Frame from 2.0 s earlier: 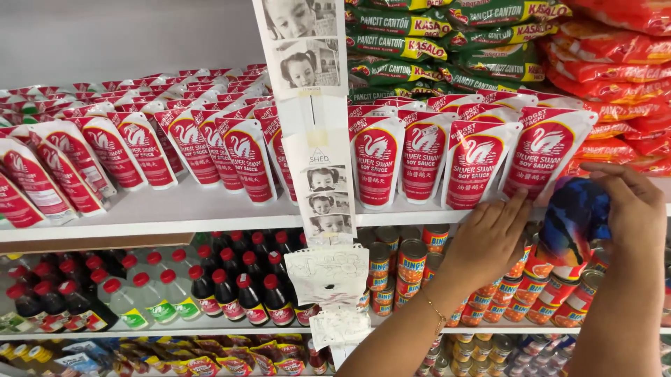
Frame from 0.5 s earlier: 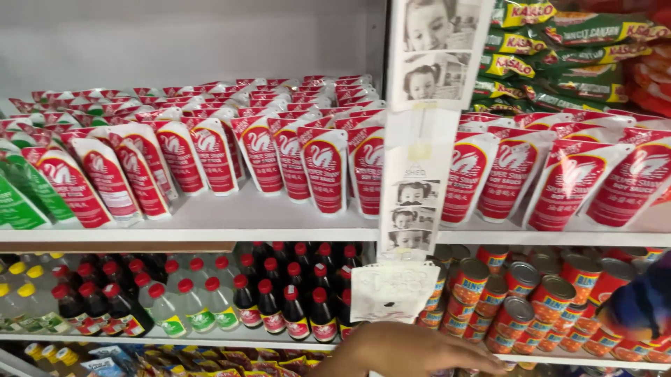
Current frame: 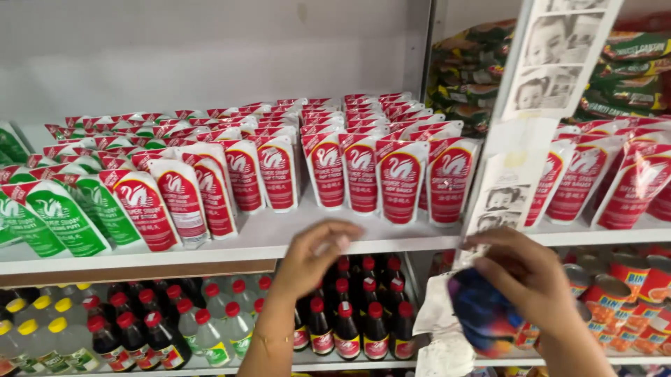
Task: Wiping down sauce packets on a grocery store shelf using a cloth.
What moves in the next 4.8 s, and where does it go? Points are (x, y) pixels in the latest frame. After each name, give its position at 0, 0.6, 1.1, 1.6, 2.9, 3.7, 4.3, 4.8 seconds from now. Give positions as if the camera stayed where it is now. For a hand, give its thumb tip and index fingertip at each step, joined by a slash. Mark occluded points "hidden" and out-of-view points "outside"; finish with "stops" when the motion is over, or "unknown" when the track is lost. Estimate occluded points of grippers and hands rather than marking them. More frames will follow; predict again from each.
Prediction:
blue multicolored cloth: (485, 311) (342, 261) (339, 252) (329, 262) (535, 293) (605, 242) (639, 234) (556, 270)
red soy sauce pouch: (326, 170) (314, 168) (306, 179) (305, 195) (508, 194) (565, 166) (563, 168) (562, 183)
left hand: (348, 242)/(357, 232) (316, 184)/(299, 157) (294, 195)/(293, 175) (285, 214)/(290, 193) (465, 212)/(448, 179) (576, 192)/(592, 181) (573, 205)/(581, 192) (474, 213)/(474, 200)
right hand: (480, 267)/(473, 245) (318, 217)/(319, 192) (312, 212)/(320, 196) (311, 219)/(311, 211) (530, 227)/(519, 219) (597, 198)/(587, 190) (632, 189)/(626, 165) (541, 225)/(524, 200)

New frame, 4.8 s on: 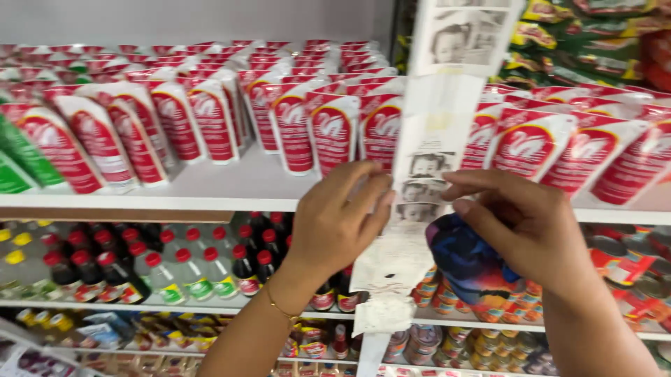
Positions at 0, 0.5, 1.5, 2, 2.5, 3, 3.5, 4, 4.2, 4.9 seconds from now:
blue multicolored cloth: (472, 262) (241, 248) (193, 220) (376, 260) outside outside outside outside outside (300, 277)
red soy sauce pouch: (213, 120) (213, 120) (196, 150) (387, 141) outside outside outside outside outside hidden
left hand: (388, 192)/(386, 177) (108, 172)/(90, 154) (129, 185)/(104, 147) (317, 189)/(306, 124) outside outside outside outside outside (233, 166)/(208, 134)
right hand: (466, 210)/(453, 181) (212, 202)/(200, 174) (168, 169)/(183, 166) (376, 184)/(386, 197) outside outside outside outside outside (271, 222)/(258, 171)

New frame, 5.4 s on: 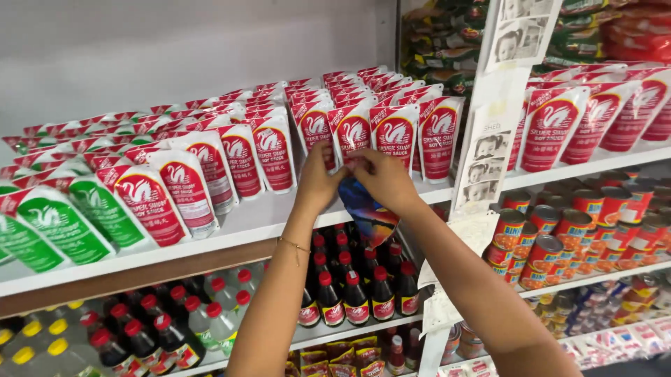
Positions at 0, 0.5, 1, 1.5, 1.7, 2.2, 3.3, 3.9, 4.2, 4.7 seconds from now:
blue multicolored cloth: (367, 209) (365, 211) (471, 207) outside outside outside (666, 159) (663, 159) (663, 159) outside
red soy sauce pouch: (353, 136) (341, 145) (462, 127) outside outside (670, 93) (665, 100) (658, 103) (656, 110) (661, 105)
left hand: (349, 169)/(333, 145) (333, 164)/(331, 161) (448, 139)/(445, 129) outside outside outside outside outside/(661, 130) stops
right hand: (354, 172)/(347, 157) (356, 174)/(361, 148) (462, 158)/(471, 132) outside outside outside outside/(665, 142) outside/(657, 146) outside/(657, 146) outside/(664, 144)

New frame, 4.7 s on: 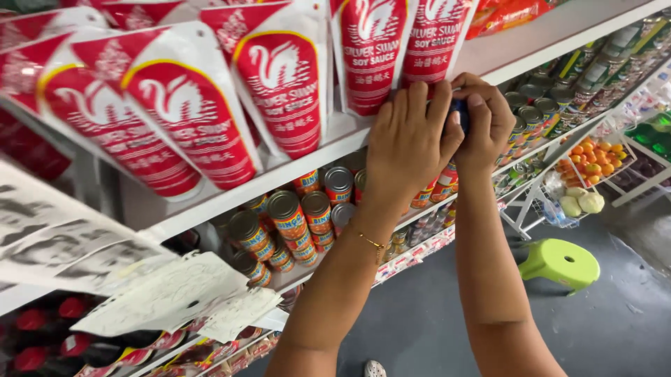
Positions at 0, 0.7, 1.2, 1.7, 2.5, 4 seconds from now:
blue multicolored cloth: (459, 115) (282, 301) outside outside outside (432, 168)
red soy sauce pouch: (435, 34) (484, 13) stops
red soy sauce pouch: outside outside outside outside outside (380, 37)
left hand: (457, 112)/(441, 83) outside unknown
right hand: (470, 97)/(450, 97) (318, 204)/(330, 80) unknown

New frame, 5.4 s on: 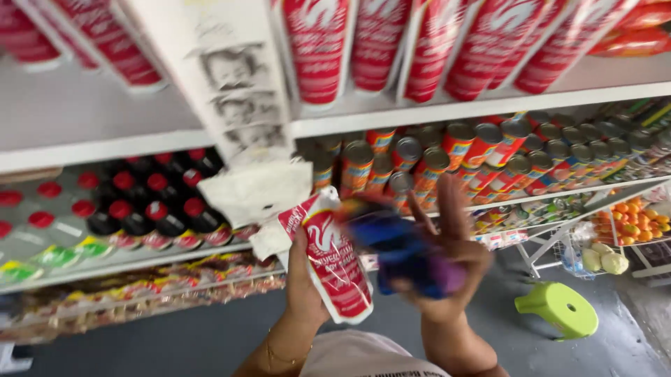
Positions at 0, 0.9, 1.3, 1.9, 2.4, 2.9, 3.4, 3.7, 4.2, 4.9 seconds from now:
blue multicolored cloth: (401, 249) outside outside outside outside outside outside outside outside outside
red soy sauce pouch: (330, 257) (49, 363) (79, 366) outside (103, 371) outside (39, 376) outside outside outside
left hand: (297, 229)/(345, 216) outside/(82, 320) (12, 369)/(112, 325) outside/(156, 348) (53, 375)/(142, 334) outside/(116, 328) outside/(66, 344) outside/(91, 347) outside/(79, 362) outside/(74, 367)
right hand: (392, 290)/(431, 260) outside outside outside outside outside outside outside outside outside

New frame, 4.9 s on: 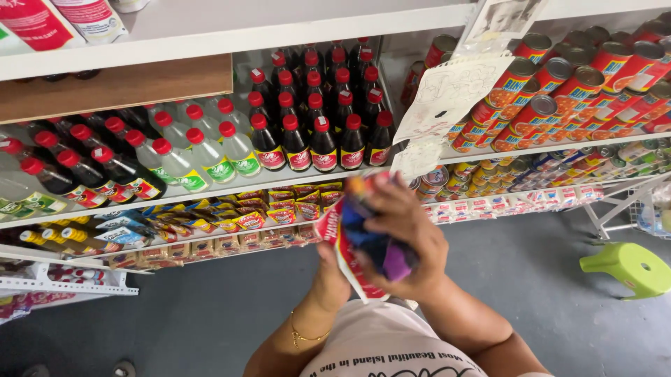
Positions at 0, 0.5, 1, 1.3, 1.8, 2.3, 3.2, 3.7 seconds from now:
blue multicolored cloth: (377, 230) (351, 265) (372, 221) (360, 235) (377, 213) (361, 238) (379, 259) (380, 261)
red soy sauce pouch: (349, 243) (320, 218) (347, 239) (322, 221) (338, 234) (332, 217) (352, 216) (346, 225)
left hand: (318, 249)/(358, 203) (279, 232)/(328, 187) (306, 209)/(357, 186) (271, 210)/(331, 179) (283, 210)/(335, 184) (283, 202)/(343, 175) (308, 213)/(366, 183) (307, 213)/(360, 176)
right hand: (352, 253)/(369, 229) (336, 288)/(343, 263) (349, 248)/(359, 217) (344, 255)/(353, 226) (353, 234)/(367, 205) (347, 265)/(352, 236) (368, 287)/(364, 262) (369, 297)/(366, 270)

